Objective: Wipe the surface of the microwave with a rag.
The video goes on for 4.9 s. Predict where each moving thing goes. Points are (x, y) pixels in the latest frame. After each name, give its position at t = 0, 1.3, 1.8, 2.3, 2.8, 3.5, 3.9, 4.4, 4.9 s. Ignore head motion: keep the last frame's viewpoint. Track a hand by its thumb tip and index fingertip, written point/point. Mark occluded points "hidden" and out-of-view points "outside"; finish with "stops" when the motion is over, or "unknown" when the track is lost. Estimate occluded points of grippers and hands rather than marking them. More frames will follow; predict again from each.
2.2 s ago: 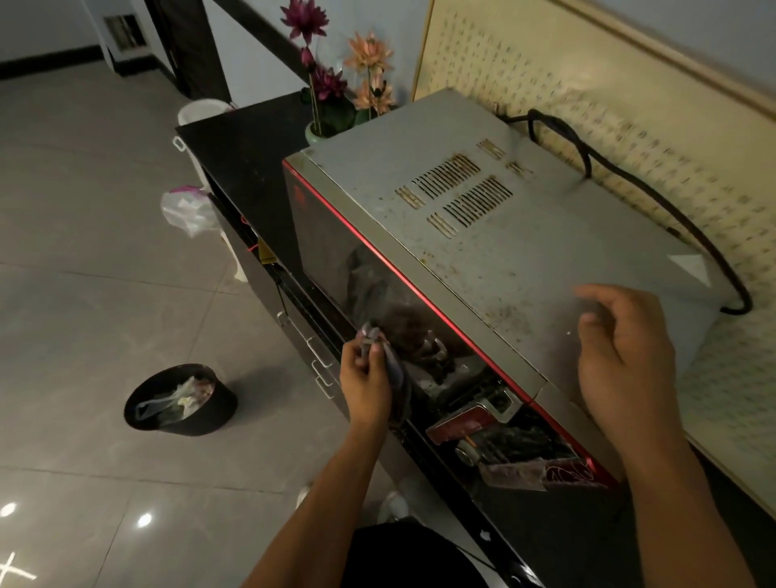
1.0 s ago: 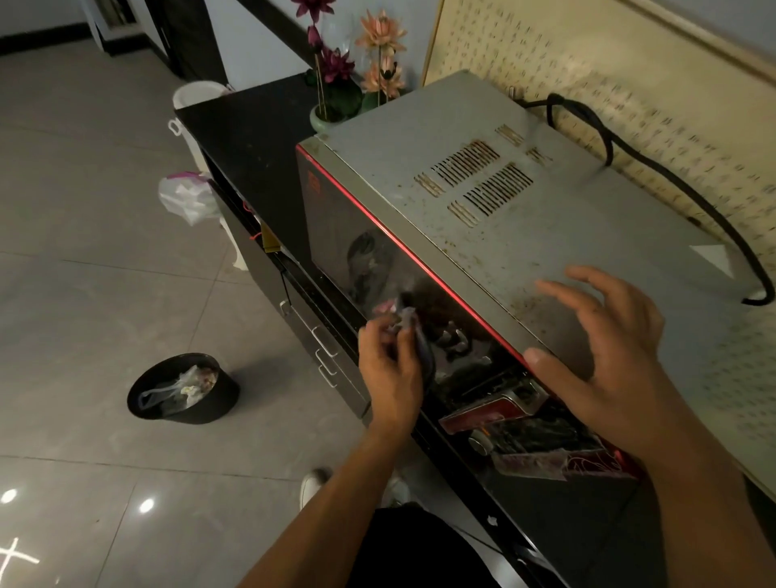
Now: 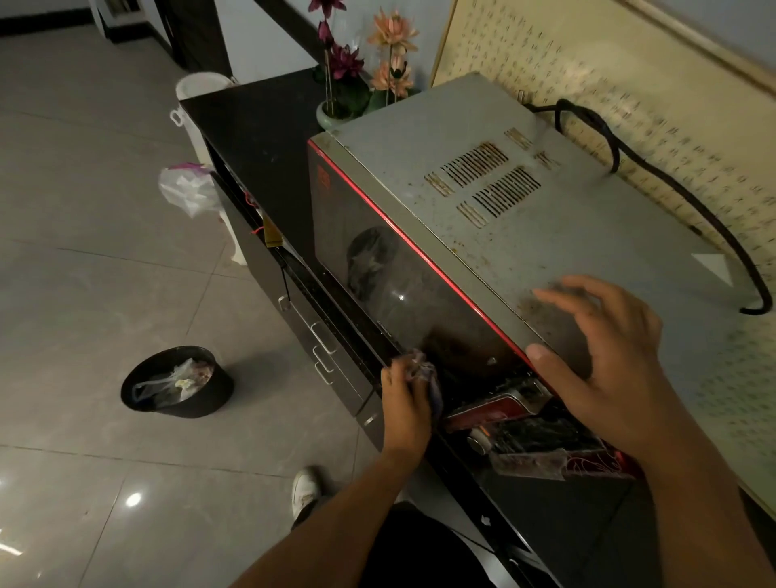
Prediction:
purple patterned rag: (427, 379) (438, 379) (428, 402) (432, 400) (436, 402) (487, 424) (470, 453) (473, 439) (457, 441)
left hand: (422, 372)/(426, 359) (432, 370)/(435, 364) (424, 389)/(427, 384) (433, 404)/(431, 400) (432, 401)/(432, 395) (484, 415)/(482, 408) (450, 428)/(456, 423) (467, 436)/(479, 434) (463, 433)/(458, 426)
right hand: (535, 349)/(535, 294) (608, 363)/(610, 324) (609, 363)/(611, 324) (616, 358)/(614, 323) (613, 358)/(616, 324) (610, 365)/(624, 323) (610, 365)/(620, 326) (603, 369)/(615, 326) (601, 372)/(617, 327)

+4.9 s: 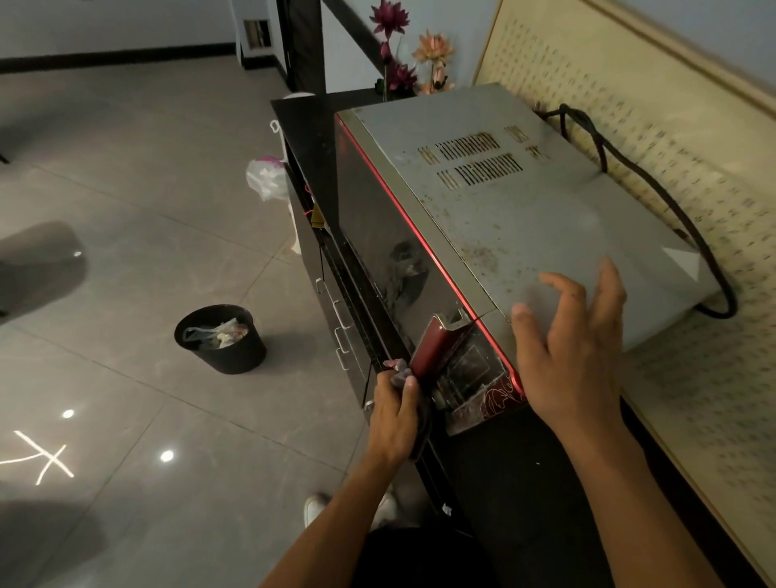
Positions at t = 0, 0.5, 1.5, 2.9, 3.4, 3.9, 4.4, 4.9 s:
purple patterned rag: (410, 386) (473, 372) (475, 439) (448, 398) (471, 382) (452, 416) (463, 423) (543, 471)
left hand: (416, 378)/(415, 375) (476, 381)/(466, 347) (452, 386)/(440, 376) (443, 402)/(451, 391) (470, 394)/(468, 371) (443, 418)/(454, 410) (451, 424)/(464, 406) (527, 491)/(546, 463)
right hand: (517, 308)/(547, 280) (520, 305)/(540, 281) (526, 301)/(541, 280) (536, 297)/(533, 286) (537, 298)/(530, 290) (534, 298)/(529, 291) (553, 330)/(557, 309) (541, 480)/(546, 445)

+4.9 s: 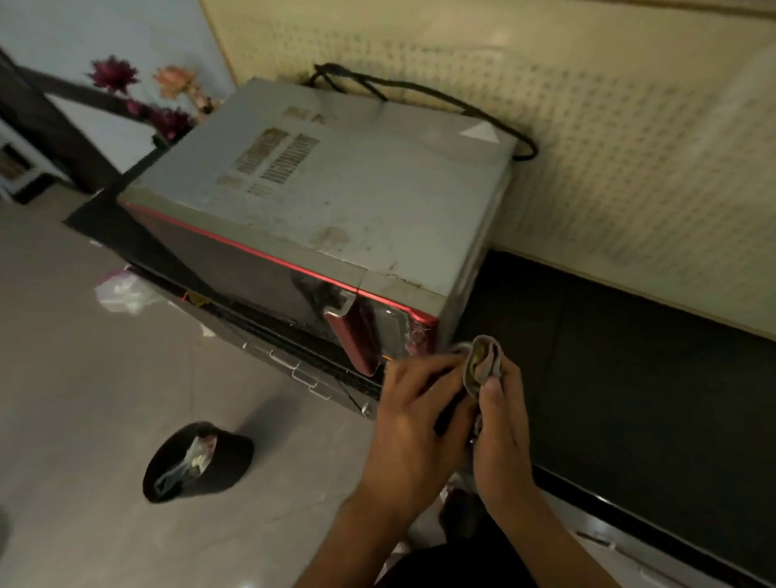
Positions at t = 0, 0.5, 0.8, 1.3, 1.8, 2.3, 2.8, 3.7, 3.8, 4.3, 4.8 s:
purple patterned rag: (480, 366) (446, 329) (438, 371) (438, 373) (455, 317) (443, 368) (455, 319) (438, 390) (445, 368) (468, 304) (450, 359)
left hand: (478, 390)/(480, 358) (431, 319)/(438, 293) (438, 316)/(444, 295) (439, 312)/(445, 295) (437, 314)/(442, 296) (441, 313)/(442, 296) (437, 311)/(441, 295) (439, 309)/(441, 294) (437, 311)/(441, 295) (446, 307)/(443, 292) (446, 306)/(441, 292)
right hand: (482, 374)/(471, 346) (454, 329)/(464, 305) (441, 364)/(439, 355) (443, 357)/(445, 351) (458, 326)/(461, 311) (445, 360)/(445, 360) (457, 328)/(455, 322) (461, 349)/(458, 347) (466, 337)/(460, 334) (473, 312)/(468, 307) (468, 331)/(463, 331)

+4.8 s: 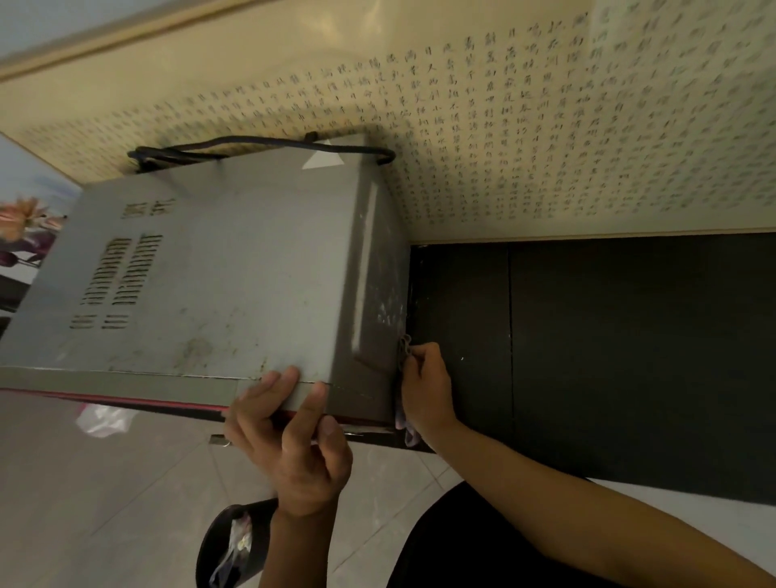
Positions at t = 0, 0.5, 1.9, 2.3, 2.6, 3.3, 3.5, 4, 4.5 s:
purple patterned rag: (403, 394) (384, 336) (403, 310) (386, 295) (400, 267) (396, 226) (370, 211) (411, 309) (374, 174)
right hand: (412, 356)/(405, 359) (387, 342)/(384, 332) (405, 317)/(400, 319) (395, 305)/(388, 304) (407, 274)/(401, 275) (400, 237)/(398, 235) (383, 224)/(381, 217) (413, 278)/(408, 277) (387, 182)/(382, 169)

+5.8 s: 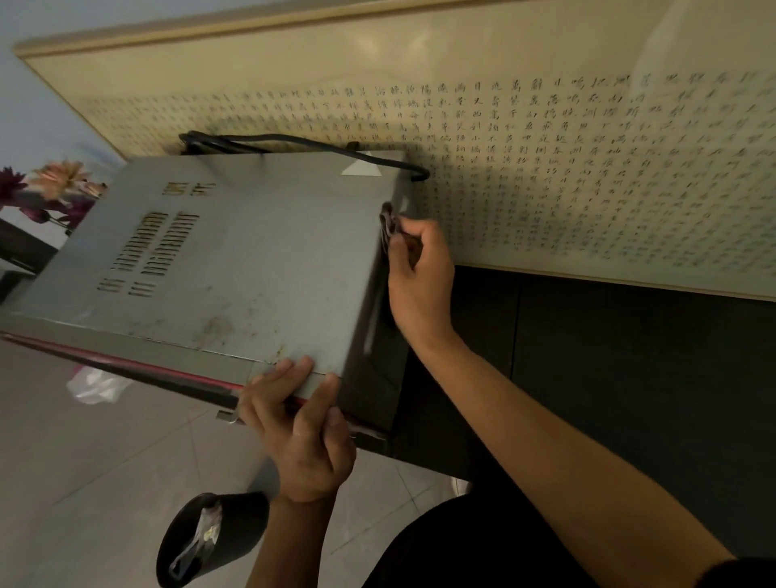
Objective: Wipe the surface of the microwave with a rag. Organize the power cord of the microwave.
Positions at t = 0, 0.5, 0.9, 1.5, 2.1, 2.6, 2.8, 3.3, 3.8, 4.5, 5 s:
purple patterned rag: (389, 225) (377, 415) (398, 426) (425, 327) (405, 482) (501, 392) (475, 457) (459, 447) (481, 412) (487, 387) (487, 387)
black power cord: (286, 138) (286, 138) (286, 138) (286, 138) (286, 138) (286, 138) (286, 138) (286, 138) (286, 138) (286, 138) (215, 113)
left hand: (331, 393)/(329, 370) (326, 394)/(330, 368) (327, 397)/(332, 370) (328, 392)/(331, 366) (327, 392)/(332, 365) (328, 394)/(330, 367) (327, 396)/(329, 369) (330, 404)/(328, 371) (329, 410)/(324, 377) (232, 306)/(240, 287) (197, 275)/(200, 250)
right hand: (396, 240)/(394, 230) (379, 414)/(377, 404) (413, 375)/(408, 376) (432, 271)/(427, 270) (410, 420)/(406, 422) (442, 369)/(440, 371) (405, 447)/(400, 443) (461, 394)/(453, 393) (475, 349)/(484, 334) (217, 131)/(224, 109) (219, 112)/(239, 130)

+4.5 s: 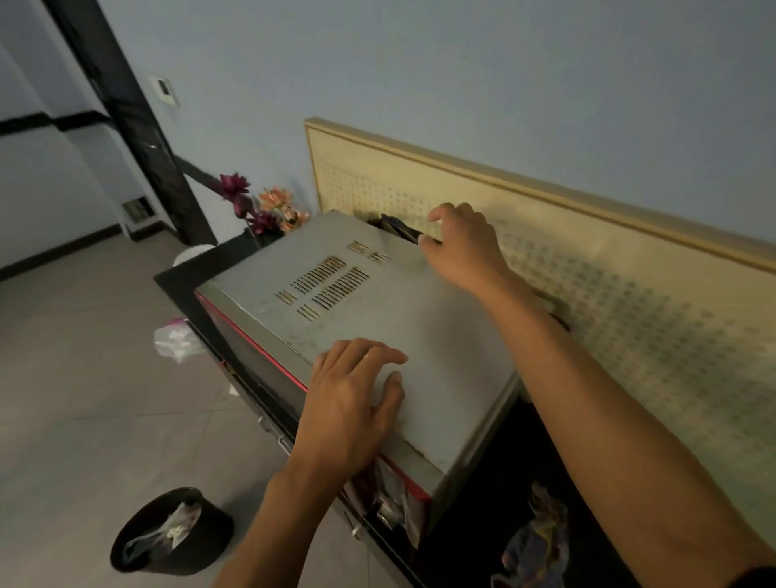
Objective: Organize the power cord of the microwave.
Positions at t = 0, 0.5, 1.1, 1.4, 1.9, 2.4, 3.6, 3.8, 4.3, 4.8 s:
black power cord: (406, 230) (420, 213) (639, 354) (751, 497) (723, 564) (708, 526) (773, 506) (752, 491) (724, 513) (698, 495)
left hand: (394, 373)/(401, 358) (382, 338)/(389, 319) (567, 345)/(553, 281) (690, 473)/(695, 452) (686, 538)/(700, 536) (619, 472)/(616, 479) (628, 457)/(659, 502) (539, 426)/(575, 456) (586, 443)/(587, 447) (567, 453)/(567, 463)
right hand: (426, 235)/(434, 221) (428, 219)/(433, 235) (685, 400)/(647, 390) outside/(774, 526) (772, 584)/outside outside outside outside outside (761, 530)/(753, 519)

